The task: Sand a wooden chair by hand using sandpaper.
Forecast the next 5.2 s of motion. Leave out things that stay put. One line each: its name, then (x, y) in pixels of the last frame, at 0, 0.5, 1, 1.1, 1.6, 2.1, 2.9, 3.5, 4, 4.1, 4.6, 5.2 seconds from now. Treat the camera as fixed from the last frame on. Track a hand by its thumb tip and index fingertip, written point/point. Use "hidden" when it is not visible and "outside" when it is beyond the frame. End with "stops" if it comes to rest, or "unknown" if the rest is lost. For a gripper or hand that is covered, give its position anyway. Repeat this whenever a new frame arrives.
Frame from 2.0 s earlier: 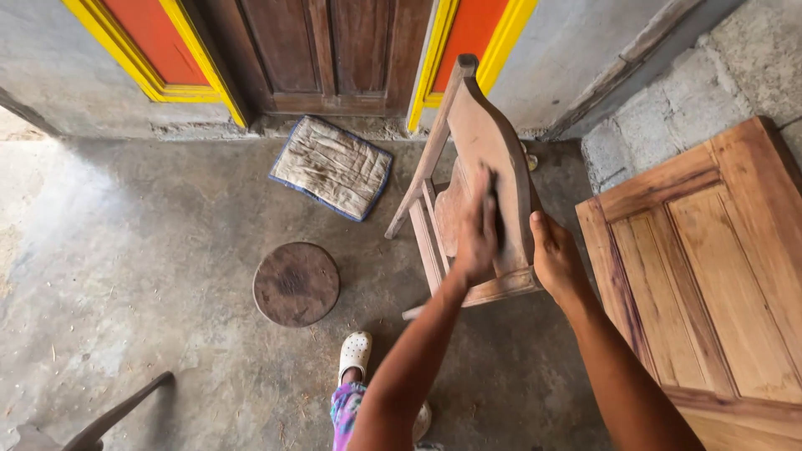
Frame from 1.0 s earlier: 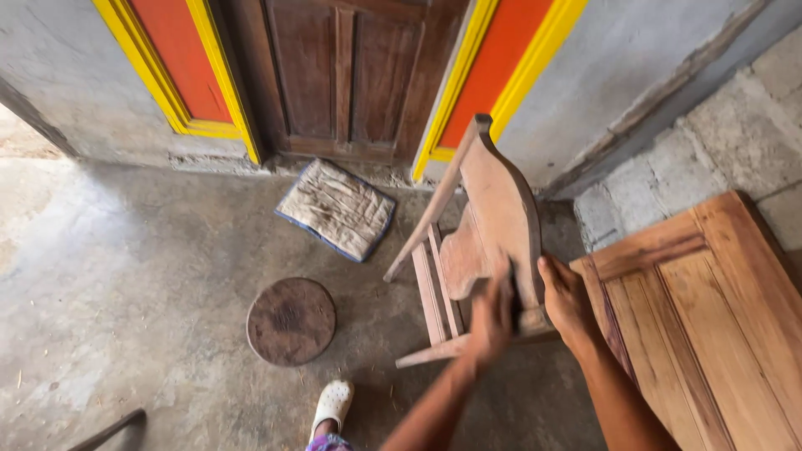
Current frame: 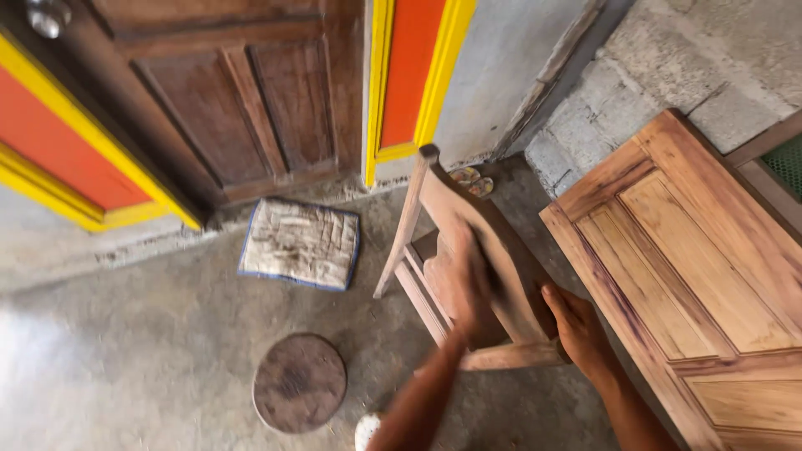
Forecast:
wooden chair with curved backrest: (482, 269) (501, 269) (492, 273) (483, 255) (497, 262) (496, 261) (500, 257) (496, 261) (500, 255) (503, 251) (517, 266) (519, 283)
dark sandpaper sheet: (476, 257) (494, 245) (473, 227) (506, 251) (504, 302) (477, 307) (516, 329) (499, 335) (512, 330) (497, 334) (505, 342) (510, 346)
left hand: (468, 244)/(459, 218) (483, 237)/(474, 205) (472, 230)/(466, 201) (492, 272)/(494, 237) (494, 331)/(503, 301) (471, 338)/(472, 310) (519, 344)/(508, 321) (507, 346)/(495, 325) (523, 348)/(507, 323) (510, 344)/(505, 328) (525, 349)/(501, 337) (529, 350)/(502, 341)
right hand: (547, 287)/(536, 284) (573, 283)/(547, 282) (568, 282)/(543, 285) (568, 281)/(541, 284) (578, 282)/(551, 284) (563, 277)/(540, 277) (548, 248)/(532, 245) (546, 253)/(530, 244) (544, 251)/(528, 246) (541, 245)/(525, 246) (538, 251)/(522, 246) (528, 269)/(522, 246)

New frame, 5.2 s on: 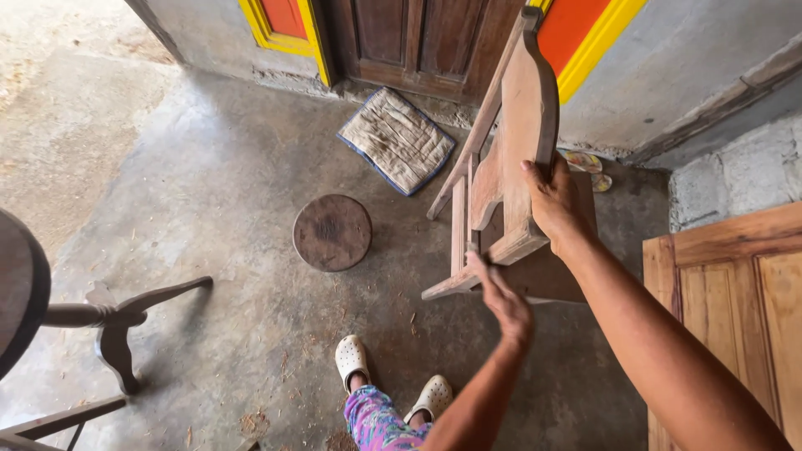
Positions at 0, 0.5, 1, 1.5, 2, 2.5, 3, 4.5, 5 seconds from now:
wooden chair with curved backrest: (511, 182) (521, 181) (526, 178) (531, 177) (535, 178) (530, 176) (527, 186) (545, 172) (538, 175)
dark sandpaper sheet: (476, 256) (473, 261) (474, 262) (474, 260) (482, 265) (493, 256) (502, 255) (521, 220) (498, 250)
left hand: (490, 267)/(473, 250) (487, 271)/(470, 255) (486, 269)/(471, 253) (483, 266)/(472, 249) (491, 269)/(481, 249) (502, 276)/(485, 248) (507, 274)/(495, 242) (528, 225)/(533, 207) (501, 258)/(504, 235)
right hand: (525, 164)/(540, 151) (531, 163)/(544, 152) (535, 161)/(545, 151) (535, 157)/(546, 149) (538, 158)/(546, 148) (539, 157)/(548, 145) (538, 161)/(548, 152) (563, 146)/(549, 153) (554, 152)/(546, 157)

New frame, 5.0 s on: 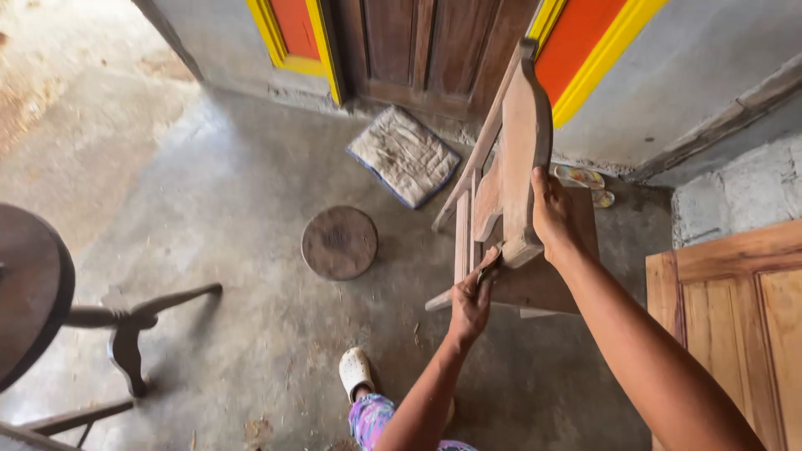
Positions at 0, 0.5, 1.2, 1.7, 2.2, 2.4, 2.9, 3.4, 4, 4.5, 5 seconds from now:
wooden chair with curved backrest: (514, 198) (518, 202) (538, 270) (538, 270) (538, 270) (538, 270) (493, 226) (463, 214) (405, 176) (389, 98) (399, 80)
dark sandpaper sheet: (489, 267) (485, 276) (454, 327) (345, 380) (342, 342) (365, 326) (499, 285) (464, 278) (432, 284) (432, 246) (437, 221)
left hand: (492, 275)/(494, 253) (486, 289)/(487, 266) (439, 301)/(453, 302) (373, 322)/(379, 325) (352, 336)/(357, 348) (368, 321)/(372, 324) (499, 296)/(491, 269) (462, 291)/(461, 269) (433, 286)/(437, 280) (428, 254)/(431, 240) (423, 223)/(443, 218)
right hand: (539, 176)/(535, 180) (543, 174)/(536, 178) (636, 181)/(629, 178) (408, 324)/(405, 300) (425, 368)/(420, 346) (516, 284)/(504, 277) (521, 151)/(554, 126) (511, 148)/(518, 145) (477, 132)/(496, 108) (473, 104)/(486, 82) (466, 105)/(486, 83)

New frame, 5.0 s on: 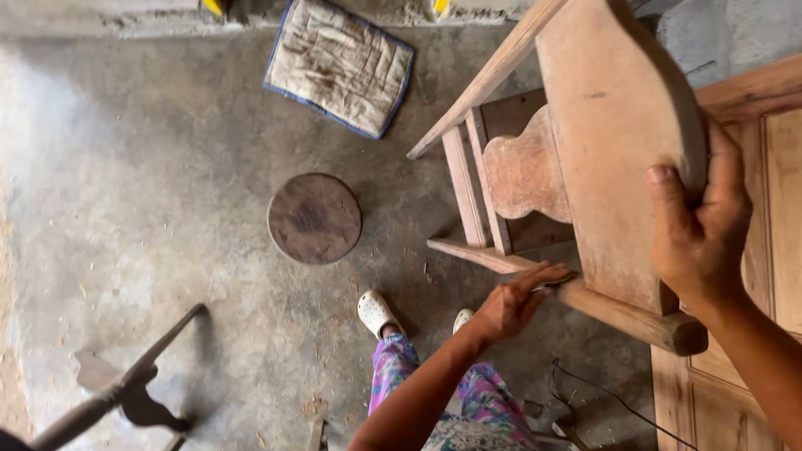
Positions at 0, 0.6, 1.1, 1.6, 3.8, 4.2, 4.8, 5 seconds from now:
wooden chair with curved backrest: (558, 175) (567, 164) (551, 149) (550, 151) hidden (497, 352) (487, 336) (484, 338)
dark sandpaper sheet: (554, 281) (503, 259) (501, 251) (509, 261) (497, 304) (491, 295) (494, 294) (466, 263)
left hand: (536, 289)/(557, 270) (502, 272)/(513, 258) (499, 260)/(512, 253) (513, 267)/(521, 257) (502, 320)/(491, 297) (493, 303)/(488, 288) (504, 302)/(496, 279) (472, 272)/(473, 261)
right hand: (657, 166)/(692, 113) (650, 183)/(688, 135) (655, 173)/(695, 124) (663, 167)/(692, 114) unknown

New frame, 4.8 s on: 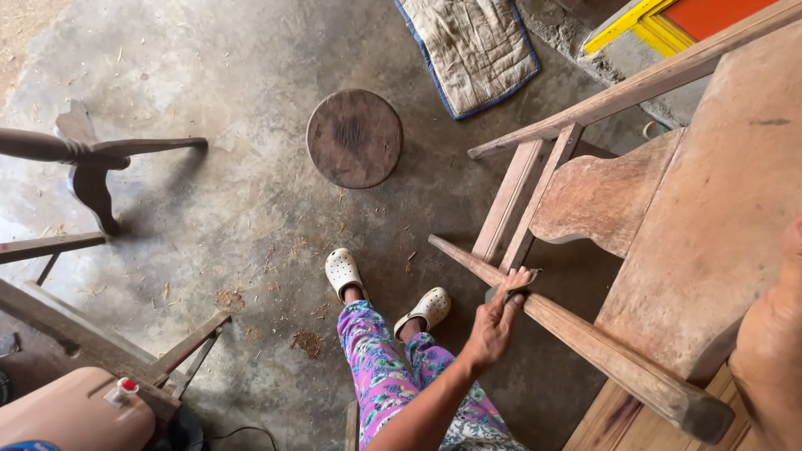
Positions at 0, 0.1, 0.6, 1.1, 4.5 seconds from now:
wooden chair with curved backrest: (629, 210) (624, 211) (633, 206) (634, 214) (641, 223)
dark sandpaper sheet: (516, 287) (497, 255) (494, 256) (485, 267) (512, 288)
left hand: (520, 299)/(527, 276) (497, 265)/(503, 258) (497, 264)/(506, 259) (494, 272)/(500, 262) (510, 293)/(511, 280)
right hand: (799, 227)/(758, 197) (791, 233)/(764, 197) (801, 229)/(770, 190) (799, 223)/(766, 194) outside/(776, 177)

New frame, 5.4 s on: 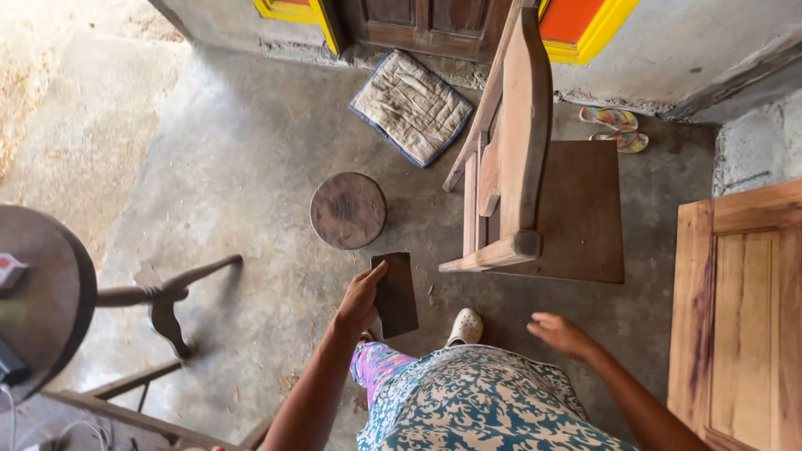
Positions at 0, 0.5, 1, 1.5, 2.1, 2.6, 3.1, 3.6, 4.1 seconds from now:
wooden chair with curved backrest: (516, 182) (516, 182) (492, 183) (488, 182) (488, 188) (502, 176) stops
dark sandpaper sheet: (395, 294) (269, 284) (296, 234) (302, 172) (347, 163) (375, 181) (356, 284) (320, 257) (469, 307)
left hand: (382, 263)/(397, 267) (253, 258)/(267, 258) (291, 202)/(304, 208) (292, 138)/(306, 144) (343, 126)/(357, 137) (395, 153)/(394, 163) (396, 218)/(383, 222) (346, 273)/(336, 268) (629, 115)/(642, 131)
right hand: (529, 322)/(533, 314) (562, 251)/(577, 234) (519, 236)/(528, 222) (514, 244)/(523, 229) (523, 254)/(527, 240) (373, 291)/(434, 261) unknown

